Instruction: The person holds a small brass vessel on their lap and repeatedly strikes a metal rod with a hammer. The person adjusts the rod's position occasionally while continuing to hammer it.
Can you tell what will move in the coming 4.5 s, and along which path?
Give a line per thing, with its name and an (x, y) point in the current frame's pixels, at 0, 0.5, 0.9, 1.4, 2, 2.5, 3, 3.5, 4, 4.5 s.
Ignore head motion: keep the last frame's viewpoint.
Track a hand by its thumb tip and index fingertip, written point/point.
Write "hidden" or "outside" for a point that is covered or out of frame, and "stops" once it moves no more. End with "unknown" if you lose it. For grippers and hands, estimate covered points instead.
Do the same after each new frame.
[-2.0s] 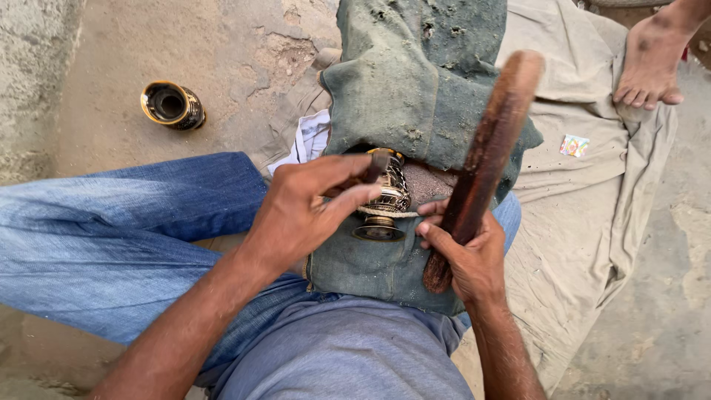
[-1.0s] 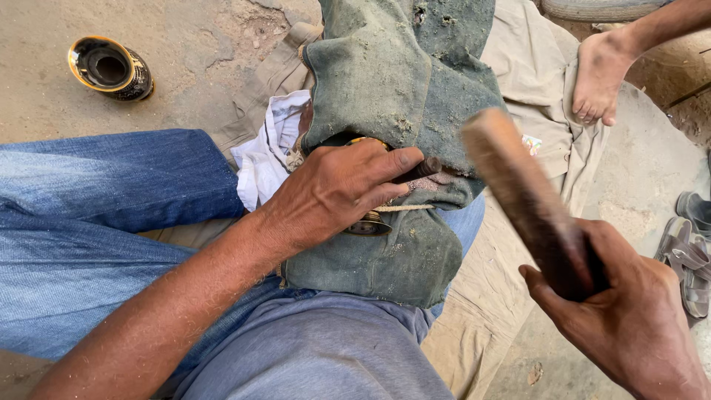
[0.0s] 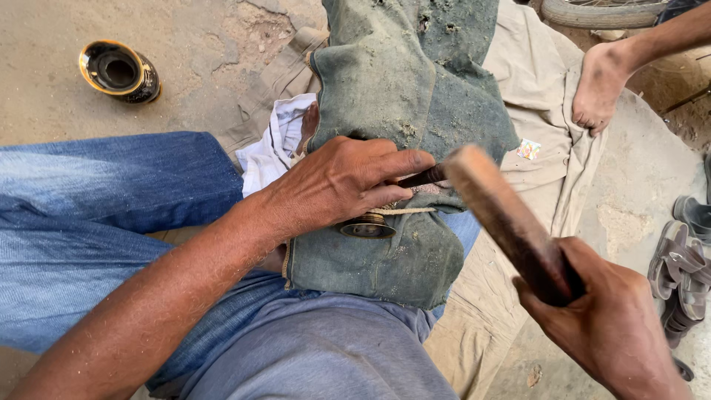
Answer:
wooden mallet stick: (513, 226) (584, 228) (566, 231) (564, 240) (528, 203) (516, 177) (557, 174) (503, 209) (562, 201) (529, 217)
dark metal chisel rod: (422, 177) (431, 183) (435, 186) (439, 188) (391, 154) (397, 163) (406, 167) (407, 175) (416, 174) (421, 177)
left hand: (407, 199)/(428, 160) (415, 203)/(442, 165) (413, 208)/(447, 172) (416, 210)/(451, 172) (394, 182)/(390, 139) (393, 190)/(400, 147) (398, 192)/(409, 150) (400, 196)/(420, 151) (405, 196)/(425, 150) (409, 196)/(429, 157)
right hand: (519, 295)/(544, 278) (533, 271)/(567, 255) (530, 283)/(564, 266) (529, 302)/(565, 287) (531, 277)/(564, 250) (541, 247)/(566, 216) (541, 265)/(578, 244) (532, 272)/(563, 248) (542, 269)/(584, 255) (538, 290)/(574, 273)

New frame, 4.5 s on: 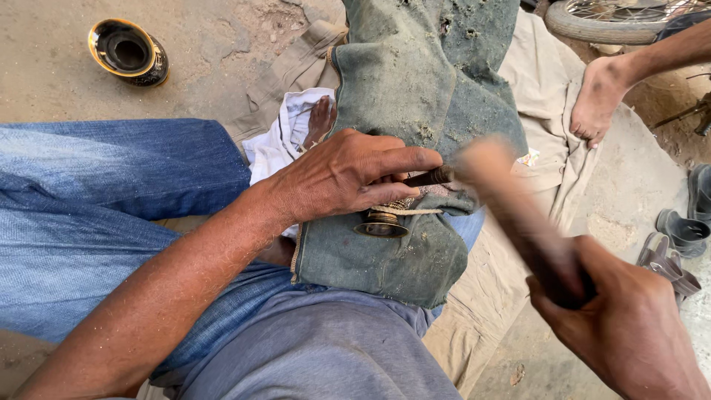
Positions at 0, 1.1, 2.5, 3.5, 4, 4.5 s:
wooden mallet stick: (527, 222) (486, 161) (525, 167) (509, 183) (570, 202) (472, 224)
dark metal chisel rod: (428, 178) (379, 156) (388, 162) (396, 168) (366, 158) (381, 194)
left hand: (414, 197)/(437, 159) (384, 180)/(378, 140) (383, 190)/(390, 148) (389, 190)/(400, 157) (372, 183)/(374, 148) (379, 210)/(384, 185)
right hand: (531, 293)/(567, 279) (579, 224)/(580, 176) (553, 226)/(579, 187) (557, 223)/(573, 192) (513, 239)/(536, 225) (404, 208)/(423, 206)

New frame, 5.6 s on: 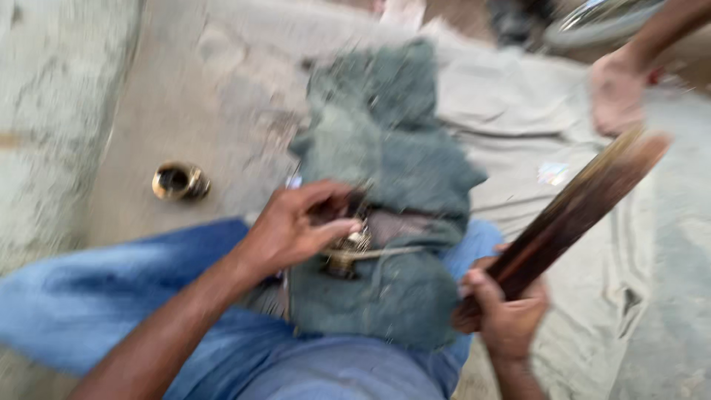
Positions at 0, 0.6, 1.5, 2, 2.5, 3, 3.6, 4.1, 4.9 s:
wooden mallet stick: (564, 228) (498, 276) (474, 269) (486, 283) (467, 285) (499, 284) (536, 292) (546, 296) (516, 236)
dark metal chisel rod: (357, 200) (384, 223) (388, 232) (390, 234) (391, 238) (393, 239) (396, 242) (404, 232) (395, 225)
left hand: (351, 230)/(350, 200) (378, 246)/(385, 213) (375, 249)/(390, 220) (377, 252)/(396, 220) (377, 256)/(401, 226) (378, 256)/(406, 227) (379, 256)/(408, 227) (389, 253)/(414, 220) (382, 249)/(401, 213)
right hand: (474, 274)/(496, 254) (467, 342)/(485, 311) (473, 325)/(495, 294) (482, 347)/(504, 325) (466, 345)/(488, 316) (469, 340)/(491, 313) (474, 327)/(497, 307) (477, 341)/(505, 317) (499, 283)/(510, 262)

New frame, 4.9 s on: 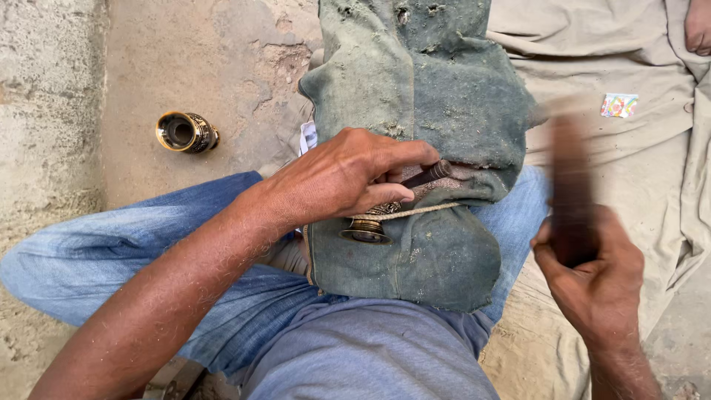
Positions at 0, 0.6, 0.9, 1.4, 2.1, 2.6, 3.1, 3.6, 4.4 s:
wooden mallet stick: (571, 187) (515, 208) (642, 130) (527, 200) (663, 116) (556, 108) (560, 230) (491, 304) hidden
dark metal chisel rod: (425, 176) (422, 185) (414, 170) (423, 183) (421, 176) (411, 167) (363, 158) (374, 183) hidden
left hand: (410, 202)/(432, 161) (411, 206)/(440, 168) (404, 201)/(418, 152) (416, 206)/(441, 161) (412, 204)/(435, 156) (406, 194)/(413, 149) (370, 166)/(366, 146) (409, 216)/(368, 152) (406, 234)/(370, 163)
right hand: (540, 236)/(556, 214) (565, 243)/(579, 211) (562, 204)/(582, 167) (596, 241)/(598, 212) (612, 208)/(640, 179) (612, 184)/(629, 138) (532, 259)/(560, 225) (495, 137)/(505, 94) (655, 135)/(584, 26)

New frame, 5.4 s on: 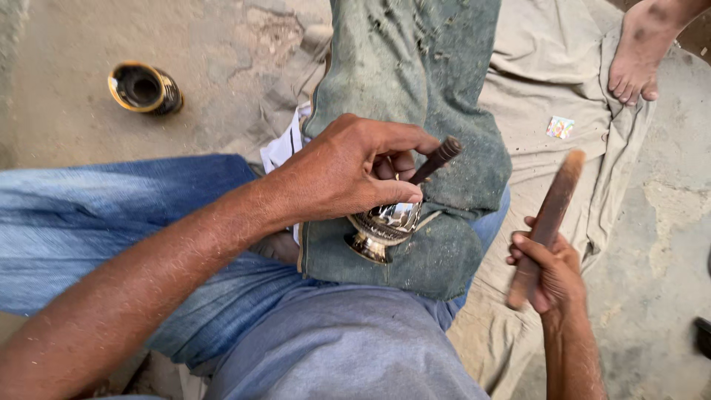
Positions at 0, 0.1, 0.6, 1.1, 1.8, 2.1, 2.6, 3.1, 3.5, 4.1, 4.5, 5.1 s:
wooden mallet stick: (545, 228) (612, 224) (679, 252) outside (605, 199) (639, 184) (710, 202) (669, 227) (636, 236) (666, 225) (562, 221) (600, 185)
dark metal chisel rod: (434, 161) (439, 177) (459, 180) (466, 195) (459, 187) (459, 187) (462, 191) (469, 196) (472, 199) (454, 203) (437, 201) (391, 158)
left hand: (416, 202)/(435, 154) (421, 214)/(449, 163) (433, 218)/(464, 169) (437, 228)/(475, 181) (436, 222)/(471, 169) (435, 220)/(471, 168) (436, 224)/(474, 171) (438, 228)/(481, 182) (438, 231)/(481, 185) (429, 232)/(463, 191) (417, 225)/(456, 195) (396, 195)/(387, 156)
right hand: (517, 234)/(527, 211) (542, 252)/(577, 228) (574, 274)/(606, 252) (603, 261)/(622, 232) (612, 263)/(627, 229) (605, 258)/(627, 233) (608, 255)/(636, 224) (626, 266)/(646, 259) (626, 261)/(643, 247) (606, 265)/(631, 258) (544, 272)/(570, 251) (550, 200)/(595, 163)

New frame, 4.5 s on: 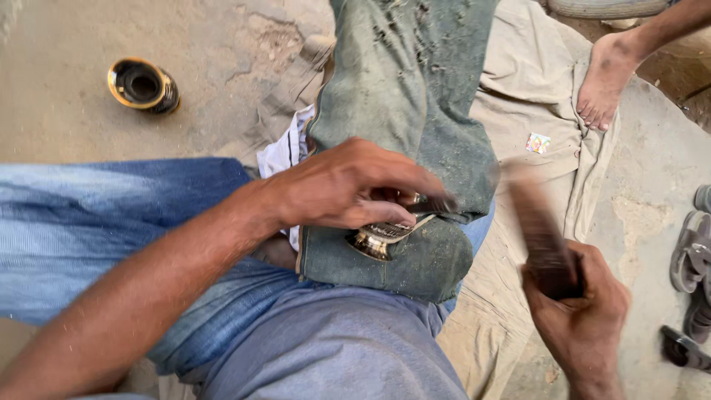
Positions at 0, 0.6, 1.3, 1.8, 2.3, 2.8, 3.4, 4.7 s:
wooden mallet stick: (542, 231) (585, 196) (531, 126) (519, 141) (504, 141) (472, 181) (479, 168) (585, 192)
dark metal chisel rod: (433, 204) (387, 163) (389, 165) (391, 164) (393, 168) (395, 172) (399, 172) (429, 197)
left hand: (413, 227)/(451, 198) (392, 199)/(384, 161) (389, 202)/(388, 157) (386, 198)/(390, 152) (388, 199)/(396, 155) (389, 200)/(393, 157) (389, 204)/(396, 163) (409, 228)/(438, 179)
right hand: (528, 278)/(552, 257) (535, 208)/(575, 174) (513, 201)/(522, 202) (521, 201)/(513, 170) (516, 208)/(505, 181) (510, 222)/(507, 202) (496, 227)/(508, 229) (524, 255)/(539, 229)

